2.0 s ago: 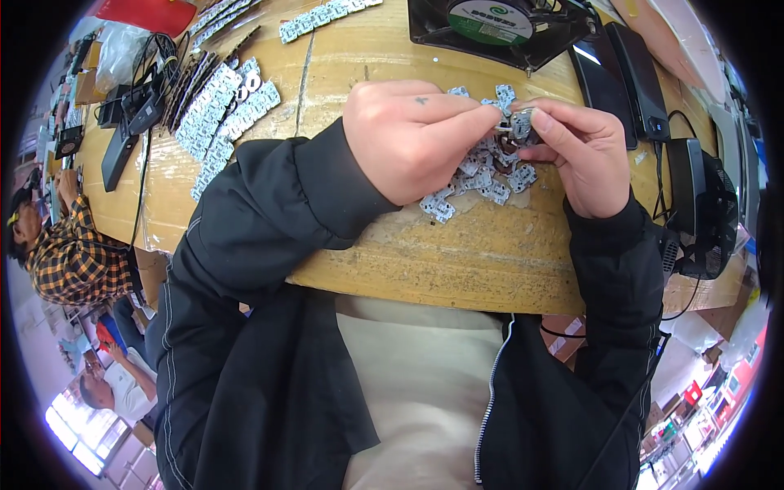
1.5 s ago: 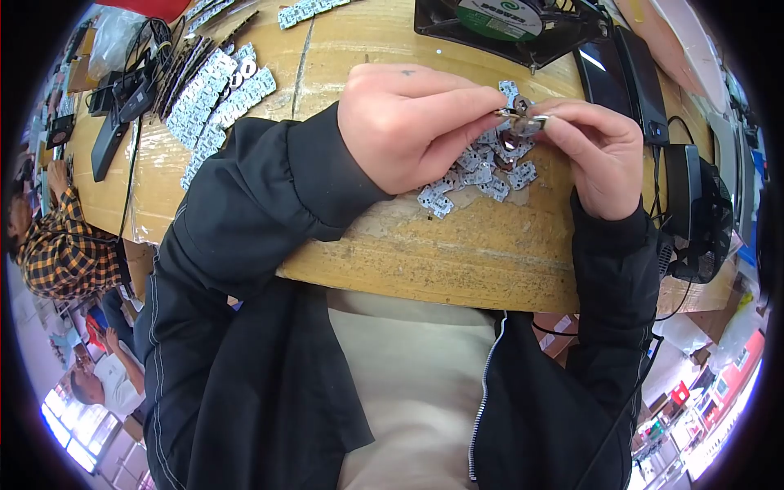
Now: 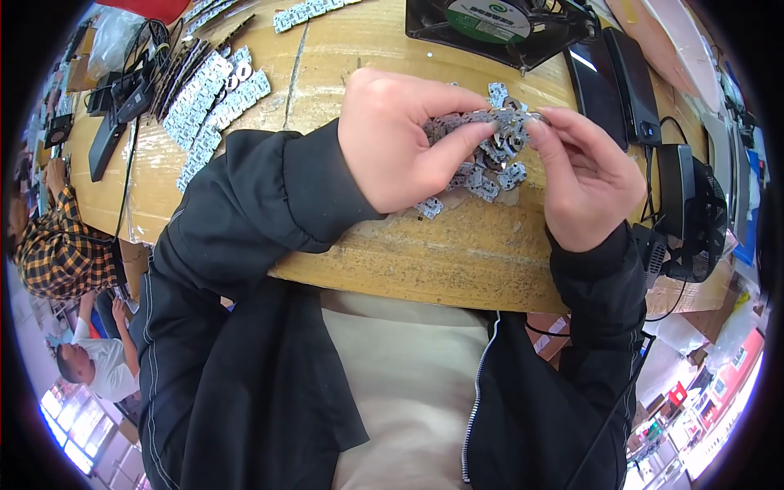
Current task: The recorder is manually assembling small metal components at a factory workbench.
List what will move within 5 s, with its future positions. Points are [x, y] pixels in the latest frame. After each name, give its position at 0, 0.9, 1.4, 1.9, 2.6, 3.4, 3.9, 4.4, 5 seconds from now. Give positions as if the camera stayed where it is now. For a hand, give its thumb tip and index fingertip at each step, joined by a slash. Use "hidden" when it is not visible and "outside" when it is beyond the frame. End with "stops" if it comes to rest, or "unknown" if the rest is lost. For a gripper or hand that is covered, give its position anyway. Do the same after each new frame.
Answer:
strip of small white circuit boards: [478, 120] [502, 119] [499, 120] [501, 120] [498, 115] [509, 110] [505, 121] [504, 119] [482, 117]
left hand: [478, 129]/[487, 115] [461, 119]/[487, 106] [459, 124]/[485, 110] [456, 131]/[485, 115] [465, 127]/[492, 111] [478, 123]/[498, 102] [465, 127]/[502, 118] [468, 131]/[496, 123] [476, 118]/[498, 105]
right hand: [537, 128]/[545, 105] [527, 122]/[524, 99] [525, 119]/[521, 98] [526, 118]/[521, 98] [526, 128]/[519, 116] [527, 128]/[533, 103] [522, 122]/[516, 98] [520, 124]/[514, 101] [510, 162]/[516, 147]

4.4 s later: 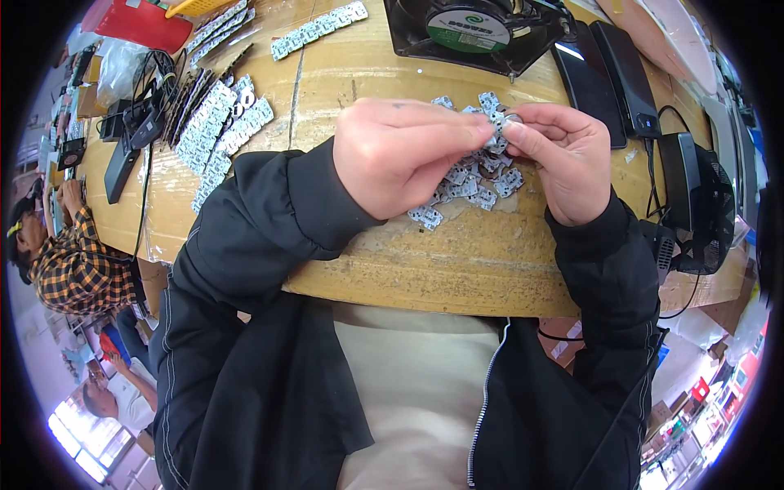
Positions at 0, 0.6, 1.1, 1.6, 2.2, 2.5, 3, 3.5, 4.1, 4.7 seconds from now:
strip of small white circuit boards: [494, 129] [470, 129] [467, 141] [466, 131] [475, 122] [487, 133] [486, 132] [481, 130] [485, 131] [487, 120]
left hand: [460, 143]/[484, 133] [465, 131]/[483, 116] [463, 144]/[479, 128] [477, 147]/[486, 127] [462, 130]/[466, 113] [448, 141]/[473, 124] [452, 137]/[471, 119] [446, 133]/[469, 114] [467, 149]/[476, 127] [449, 126]/[460, 108]
right hand: [511, 131]/[504, 109] [504, 170]/[508, 155] [528, 154]/[529, 140] [512, 148]/[512, 124] [517, 139]/[521, 114] [516, 125]/[512, 107] [508, 131]/[504, 113] [519, 145]/[517, 125] [521, 140]/[518, 123] [514, 123]/[516, 105]

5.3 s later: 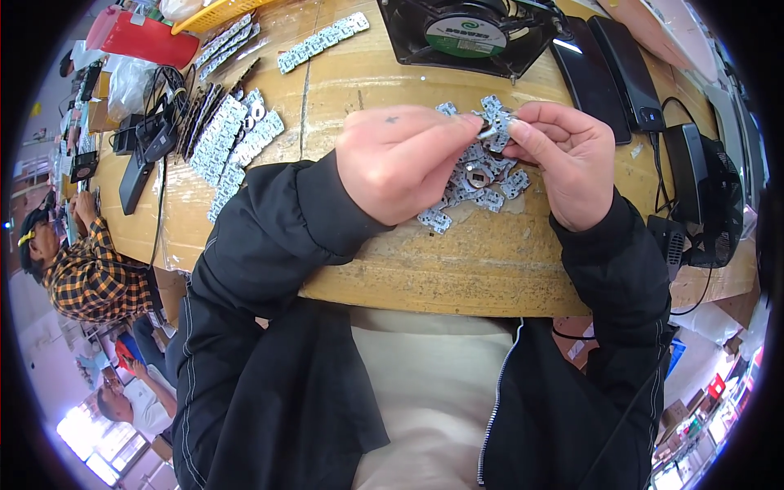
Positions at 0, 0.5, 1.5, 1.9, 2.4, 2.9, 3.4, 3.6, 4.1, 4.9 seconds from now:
strip of small white circuit boards: [492, 131] [483, 130] [496, 126] [495, 118] [493, 110] stops
left hand: [442, 140]/[471, 117] [459, 138]/[472, 121] [466, 129]/[488, 115] [465, 119]/[487, 111] [464, 100]/[487, 103] [463, 99]/[482, 108] [465, 105]/[483, 107] [466, 108]/[484, 110] [465, 104]/[483, 106] [473, 106]/[484, 109]
right hand: [513, 130]/[506, 115] [538, 140]/[536, 122] [513, 120]/[504, 107] [514, 112]/[504, 98] unknown

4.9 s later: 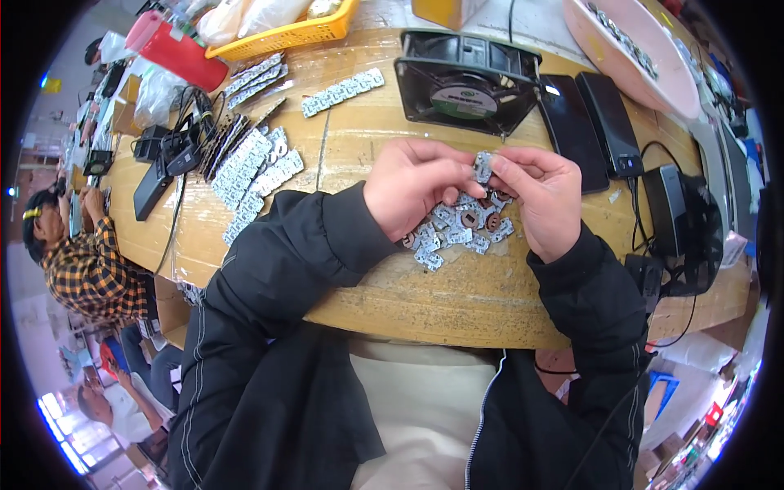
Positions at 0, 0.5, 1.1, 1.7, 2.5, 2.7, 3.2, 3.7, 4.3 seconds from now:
strip of small white circuit boards: [342, 91] [342, 91] [360, 81] [489, 185] [452, 170] [488, 172] [492, 169] stops
left hand: [469, 165]/[478, 167] [445, 199]/[440, 186] [352, 88]/[338, 87] [474, 199]/[494, 166] [444, 186]/[465, 159] [484, 187]/[492, 157] [472, 173]/[468, 166] [459, 175]/[469, 161] [460, 183]/[468, 168]
right hand: [497, 163]/[494, 155] [537, 152]/[537, 145] [510, 156]/[512, 150] [515, 154]/[516, 149] [485, 183]/[484, 172] [519, 179]/[518, 165] [524, 161]/[522, 148] [517, 164]/[512, 154] [519, 166]/[516, 156]

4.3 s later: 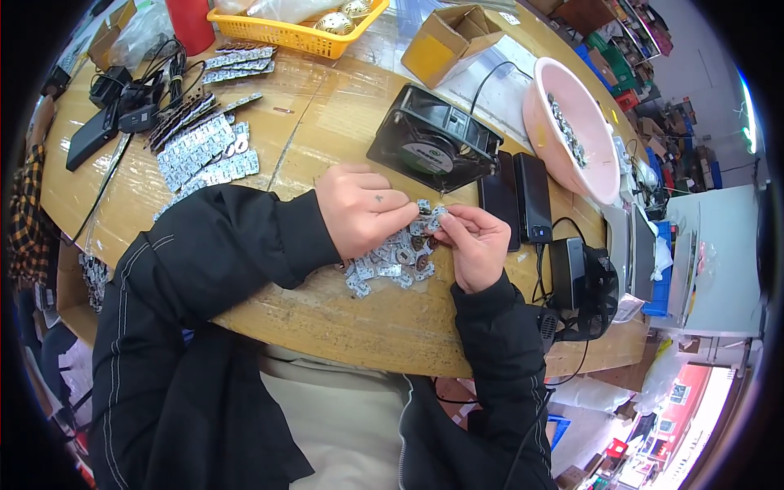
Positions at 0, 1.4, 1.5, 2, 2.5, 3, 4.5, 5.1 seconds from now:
left hand: [394, 222]/[406, 211] [404, 214]/[430, 202] [402, 218]/[433, 203] [405, 218]/[428, 207] [409, 220]/[424, 208] [418, 232]/[426, 222] [413, 220]/[425, 210] [417, 228]/[428, 220]
right hand: [444, 217]/[443, 208] [451, 212]/[451, 202] [450, 213]/[450, 204] [449, 215]/[447, 205] [447, 232]/[452, 218] [430, 239]/[436, 228] [446, 227]/[451, 220] [442, 238]/[441, 227]

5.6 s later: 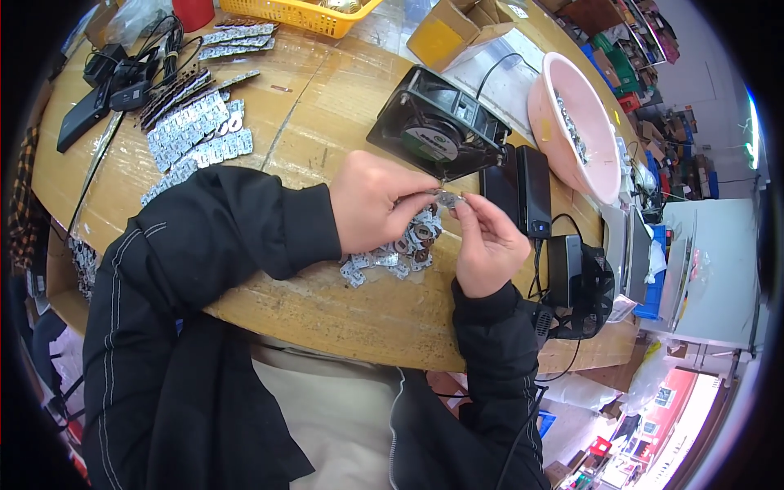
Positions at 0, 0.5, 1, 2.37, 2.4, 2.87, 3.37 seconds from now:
strip of small white circuit boards: [441, 197] [440, 203] [430, 230] [423, 214] [424, 214] [430, 207] [437, 213]
left hand: [426, 203]/[433, 192] [411, 209]/[429, 200] [412, 221]/[428, 217] [422, 226]/[432, 210] [424, 226]/[432, 211] [419, 206]/[424, 197] [412, 211]/[428, 202]
right hand: [459, 208]/[464, 194] [453, 205]/[450, 194] [458, 203]/[457, 192] [446, 223]/[449, 211] [448, 222]/[450, 210] [452, 212]/[456, 200] [451, 207]/[447, 199]

